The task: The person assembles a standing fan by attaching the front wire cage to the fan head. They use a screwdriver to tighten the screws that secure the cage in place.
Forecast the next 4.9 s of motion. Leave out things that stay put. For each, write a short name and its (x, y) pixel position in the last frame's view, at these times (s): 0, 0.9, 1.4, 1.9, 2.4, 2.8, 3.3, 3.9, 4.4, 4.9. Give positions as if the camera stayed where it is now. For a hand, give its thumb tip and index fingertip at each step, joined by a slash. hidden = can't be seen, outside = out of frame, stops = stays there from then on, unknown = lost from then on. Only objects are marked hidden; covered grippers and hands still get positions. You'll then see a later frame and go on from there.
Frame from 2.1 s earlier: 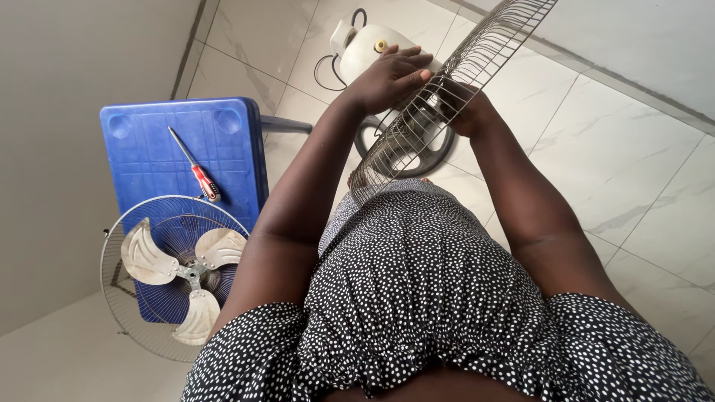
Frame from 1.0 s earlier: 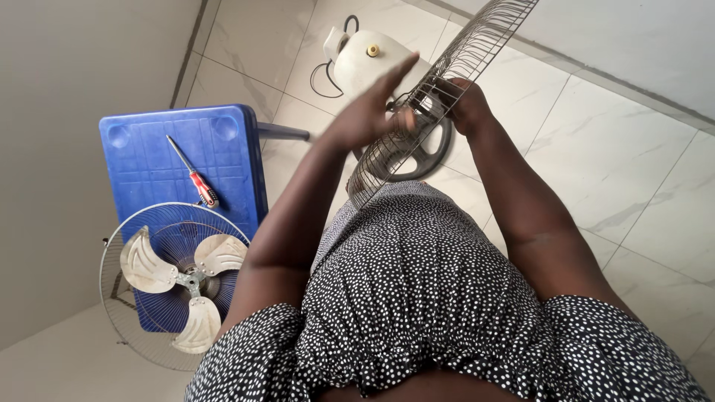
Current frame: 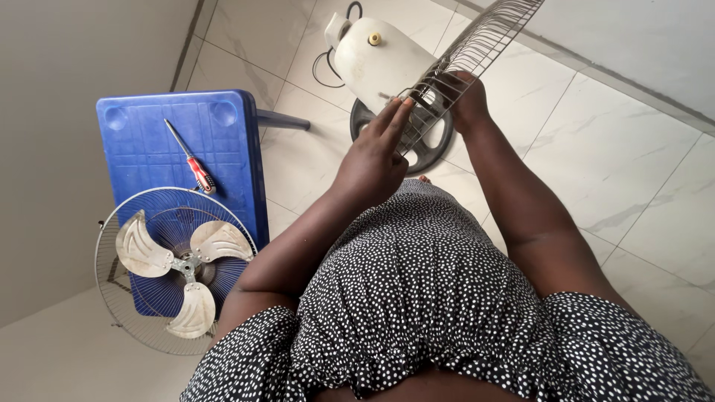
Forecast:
wire fan cage with open center ring: (439, 94) (456, 109) (499, 109) (516, 99) (576, 33) outside (370, 70) (277, 153) (281, 139) (278, 141)
screwdriver with red and white handle: (191, 160) (191, 160) (191, 160) (191, 160) (191, 160) (191, 160) (191, 160) (191, 160) (191, 160) (173, 48)
left hand: (394, 163)/(409, 97) (398, 171)/(416, 109) (433, 177)/(455, 120) (447, 157)/(458, 97) (453, 117)/(435, 54) (407, 128)/(366, 81) (336, 195)/(298, 176) (284, 256)/(267, 260) (292, 237)/(279, 244) (299, 232)/(289, 242)
right hand: (439, 76)/(439, 82) (464, 99)/(465, 100) (503, 103)/(502, 95) (526, 87)/(527, 85) outside/(596, 3) outside (352, 44)/(353, 42) outside (323, 81)/(314, 80) (328, 104)/(327, 95)

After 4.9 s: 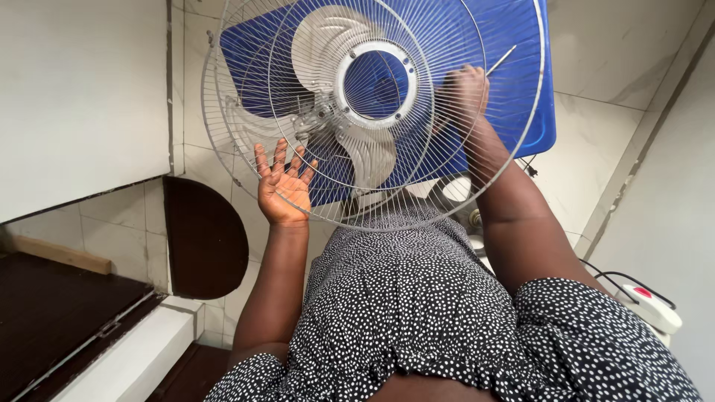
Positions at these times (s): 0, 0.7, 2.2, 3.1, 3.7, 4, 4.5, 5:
wire fan cage with open center ring: (375, 84) (391, 75) outside outside outside (531, 379) (550, 374) (562, 361)
screwdriver with red and white handle: (478, 78) (505, 99) outside outside outside outside outside hidden
left hand: (276, 174)/(259, 143) (284, 161)/(264, 128) (389, 390)/(417, 332) outside outside (459, 397)/(478, 365) (526, 393)/(536, 376) (544, 387)/(546, 359)
right hand: (438, 92)/(449, 87) (456, 103)/(480, 95) outside outside (541, 373)/(536, 370) (523, 341)/(526, 328) (542, 341)/(541, 336) (551, 339)/(551, 333)

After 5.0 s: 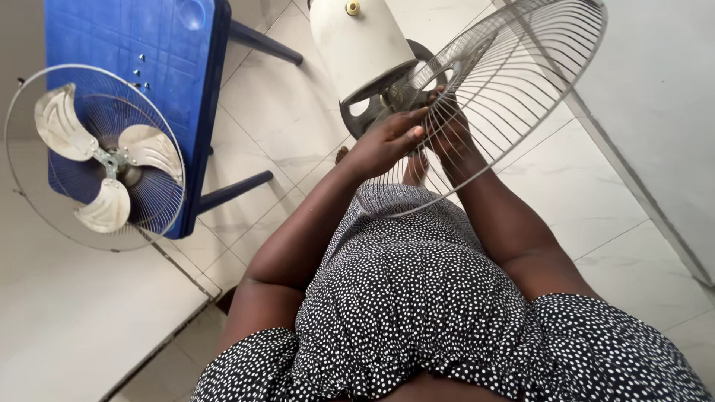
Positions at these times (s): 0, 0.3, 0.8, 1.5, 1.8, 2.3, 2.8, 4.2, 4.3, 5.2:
wire fan cage with open center ring: (452, 95) (446, 98) (456, 108) (455, 123) (450, 123) (451, 118) (435, 85) (426, 92) (426, 94) (416, 92)
screwdriver with red and white handle: hidden hidden hidden (448, 140) (442, 145) (439, 141) (437, 112) (461, 129) (478, 132) (519, 88)
left hand: (421, 126)/(425, 109) (412, 123)/(414, 111) (424, 172)/(422, 86) (391, 184)/(438, 147) (384, 166)/(431, 145) (393, 164)/(441, 142) (391, 117)/(443, 95) (404, 91)/(440, 61) (399, 86)/(441, 59) (344, 121)/(331, 71)
right hand: (447, 95)/(439, 92) (438, 97)/(432, 96) (451, 81)/(439, 62) (457, 107)/(441, 103) (453, 114)/(439, 107) (452, 105)/(432, 99) (443, 77)/(426, 75) (445, 122)/(454, 114) (453, 125)/(463, 110) (486, 83)/(491, 60)

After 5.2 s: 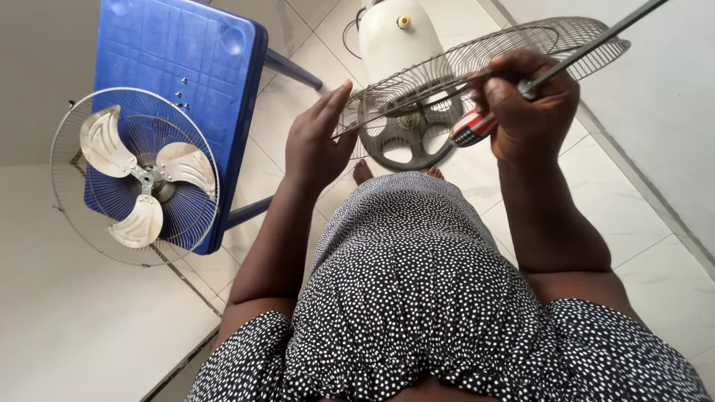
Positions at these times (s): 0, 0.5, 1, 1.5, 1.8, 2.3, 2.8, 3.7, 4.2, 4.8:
wire fan cage with open center ring: (430, 96) (427, 91) (422, 91) (416, 93) (414, 89) (420, 90) (419, 92) (425, 94) (430, 97) (430, 100)
screwdriver with red and white handle: (530, 87) (589, 69) (581, 75) (581, 76) (532, 104) (449, 121) (442, 106) (439, 124) (443, 115) (445, 116)
left hand: (362, 127)/(350, 79) (331, 117)/(333, 93) (337, 116)/(337, 98) (323, 110)/(326, 88) (348, 94)/(348, 70) (363, 73)/(366, 44) (365, 72)/(373, 45) (377, 101)/(383, 72) (387, 110)/(390, 80) (394, 133)/(402, 99)
right hand: (497, 85)/(501, 62) (574, 57)/(584, 39) (562, 66)/(570, 47) (566, 56)/(597, 25) (513, 85)/(519, 85) (420, 125)/(426, 121) (417, 102)/(423, 99) (420, 111)/(425, 108) (419, 104)/(426, 104) (423, 101)/(431, 106)

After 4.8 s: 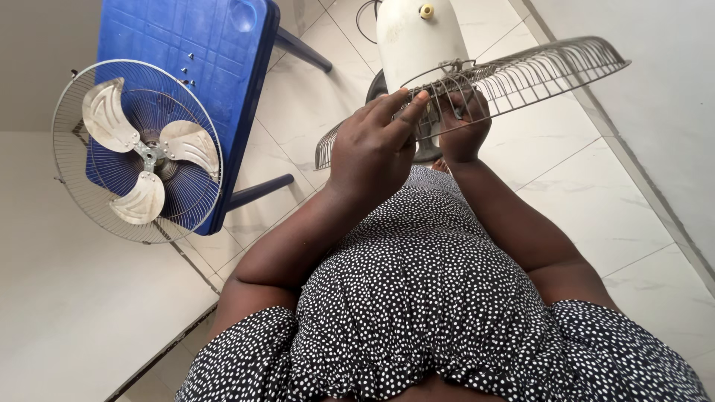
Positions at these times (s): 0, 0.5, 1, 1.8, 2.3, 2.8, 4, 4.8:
wire fan cage with open center ring: (449, 95) (447, 94) (456, 93) (459, 93) (460, 96) (469, 100) (476, 95) (471, 93)
screwdriver with red and white handle: (460, 112) (462, 109) (470, 108) (472, 110) (473, 112) (487, 116) (487, 109) (489, 106)
left hand: (414, 128)/(426, 94) (413, 123)/(426, 87) (432, 121)/(445, 89) (440, 147)/(446, 88) (422, 106)/(445, 81) (441, 98)/(450, 79) (437, 96)/(443, 94) (448, 80)/(453, 76)
right hand: (439, 95)/(447, 100) (440, 92)/(449, 96) (448, 92)/(456, 93) (447, 95)/(454, 98) (462, 103)/(464, 103) (457, 107)/(461, 102) (459, 103)/(462, 101) (466, 98)/(473, 97)

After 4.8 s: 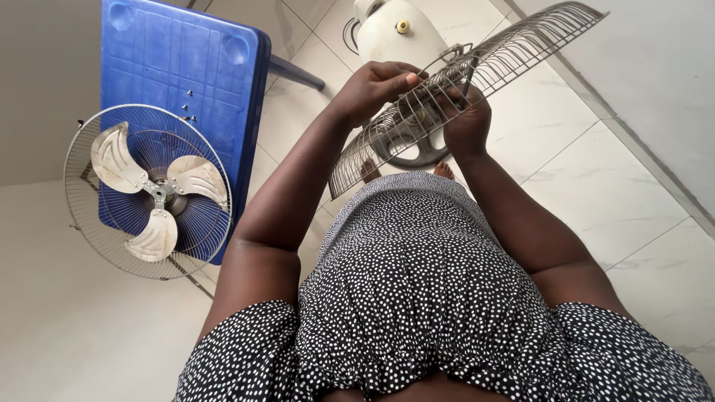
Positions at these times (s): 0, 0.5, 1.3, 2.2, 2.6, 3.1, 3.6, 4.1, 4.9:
wire fan cage with open center ring: (441, 92) (443, 90) (441, 93) (439, 95) (438, 94) (443, 91) (447, 86) (445, 82) (440, 77)
screwdriver with red and white handle: (461, 103) (460, 104) (462, 104) (463, 107) (462, 104) (468, 99) (471, 90) (466, 89) (457, 84)
left hand: (414, 81)/(422, 77) (411, 85)/(416, 93) (415, 85)/(413, 96) (408, 87)/(411, 94) (409, 81)/(414, 88) (390, 153)/(391, 82) (388, 137)/(409, 86) (389, 124)/(418, 89) (403, 124)/(400, 87)
right hand: (439, 97)/(445, 96) (435, 99)/(439, 98) (434, 100)/(441, 101) (437, 95)/(447, 95) (433, 98)/(439, 98) (440, 88)/(447, 84) (439, 87)/(450, 90) (435, 85)/(442, 88) (432, 76)/(445, 83)

